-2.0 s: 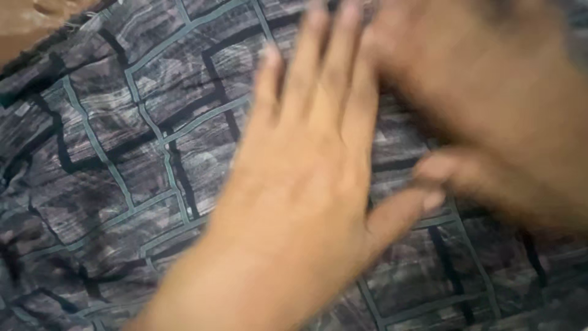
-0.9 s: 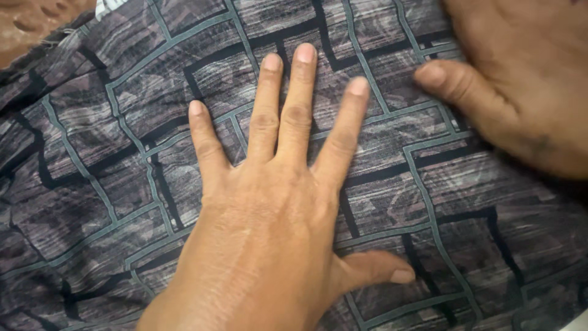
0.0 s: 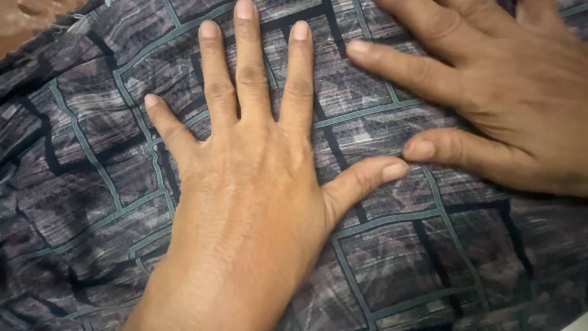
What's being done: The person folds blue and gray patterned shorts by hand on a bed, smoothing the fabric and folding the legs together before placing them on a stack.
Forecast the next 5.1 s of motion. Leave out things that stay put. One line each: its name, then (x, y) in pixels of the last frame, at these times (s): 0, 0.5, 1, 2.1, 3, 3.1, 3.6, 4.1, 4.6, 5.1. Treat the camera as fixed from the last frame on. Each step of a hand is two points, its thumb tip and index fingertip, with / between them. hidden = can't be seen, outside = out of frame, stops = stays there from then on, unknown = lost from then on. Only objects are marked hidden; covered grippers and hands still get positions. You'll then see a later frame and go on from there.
blue and gray patterned shorts: (335, 156) (335, 156) (335, 156) (335, 156) (335, 156) (283, 162) (288, 221) (280, 197) (297, 211) (342, 154)
left hand: (402, 167)/(294, 28) (357, 110)/(271, 1) (311, 72)/outside (30, 234)/outside outside outside outside outside outside (44, 246)/outside

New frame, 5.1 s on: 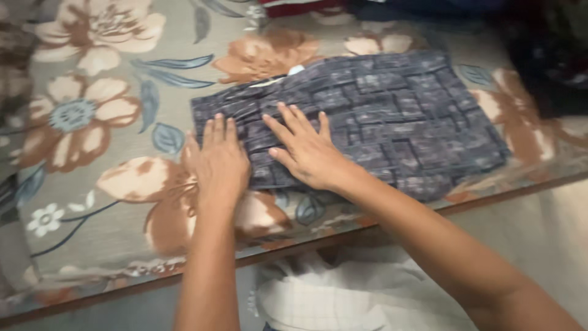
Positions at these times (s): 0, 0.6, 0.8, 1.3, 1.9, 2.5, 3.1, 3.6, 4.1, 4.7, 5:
blue and gray patterned shorts: (354, 127) (354, 127) (354, 127) (354, 127) (354, 127) (370, 130) (371, 135) (376, 142) (372, 130) (361, 133) (355, 122)
left hand: (242, 140)/(228, 118) (293, 133)/(278, 111) (299, 147)/(289, 124) (335, 153)/(296, 124) (326, 142)/(297, 106) (297, 161)/(290, 148) (275, 134)/(266, 127) (231, 159)/(214, 139) (212, 176)/(209, 154) (214, 175)/(214, 152) (212, 164)/(214, 140)
right hand: (274, 154)/(269, 118) (391, 120)/(405, 92) (413, 132)/(430, 104) (375, 157)/(365, 134) (334, 131)/(335, 102) (336, 207)/(337, 195) (322, 210)/(327, 197) (321, 215)/(324, 211) (320, 217)/(323, 212) (257, 94)/(252, 82) (251, 77)/(251, 67)

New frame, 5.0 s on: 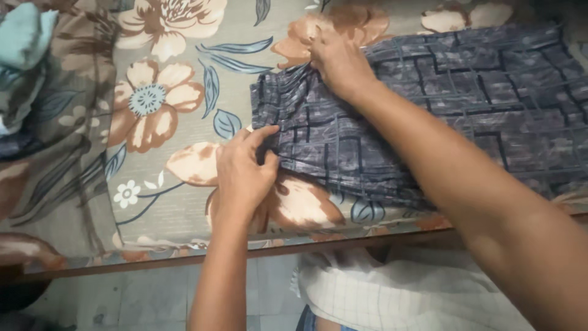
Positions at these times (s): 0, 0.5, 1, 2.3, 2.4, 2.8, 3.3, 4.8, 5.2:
blue and gray patterned shorts: (432, 115) (448, 130) stops
left hand: (271, 154)/(274, 129) (365, 183)/(355, 143) (367, 203)/(358, 138) (411, 127)/(401, 90) (411, 129)/(410, 93) (417, 130)/(409, 93) (426, 140)/(405, 94) (417, 132)/(399, 96) (419, 127)/(401, 91)
right hand: (313, 62)/(313, 52) (372, 206)/(365, 161) (461, 237)/(494, 197) (504, 121)/(536, 88) (492, 119)/(521, 82) (425, 126)/(432, 89) (466, 106)/(486, 73) (462, 132)/(481, 96) (469, 131)/(487, 95)

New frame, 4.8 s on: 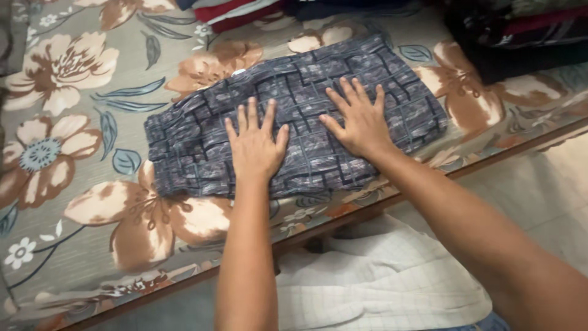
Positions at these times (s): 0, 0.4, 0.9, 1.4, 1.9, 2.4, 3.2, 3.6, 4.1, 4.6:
blue and gray patterned shorts: (299, 124) (299, 124) (299, 124) (299, 124) (299, 124) (299, 124) (299, 124) (300, 122) (259, 143) (230, 133)
left hand: (285, 127)/(266, 100) (286, 122)/(267, 96) (287, 126)/(267, 98) (282, 122)/(255, 99) (284, 121)/(245, 100) (293, 127)/(254, 94) (267, 112)/(245, 91) (266, 112)/(244, 94) (190, 121)/(213, 110) (166, 133)/(128, 107)
right hand: (322, 120)/(330, 90) (324, 118)/(332, 88) (322, 119)/(331, 91) (322, 119)/(331, 90) (323, 119)/(332, 91) (312, 112)/(320, 81) (311, 118)/(314, 91) (390, 98)/(417, 76) (265, 112)/(262, 80) (276, 88)/(277, 56)

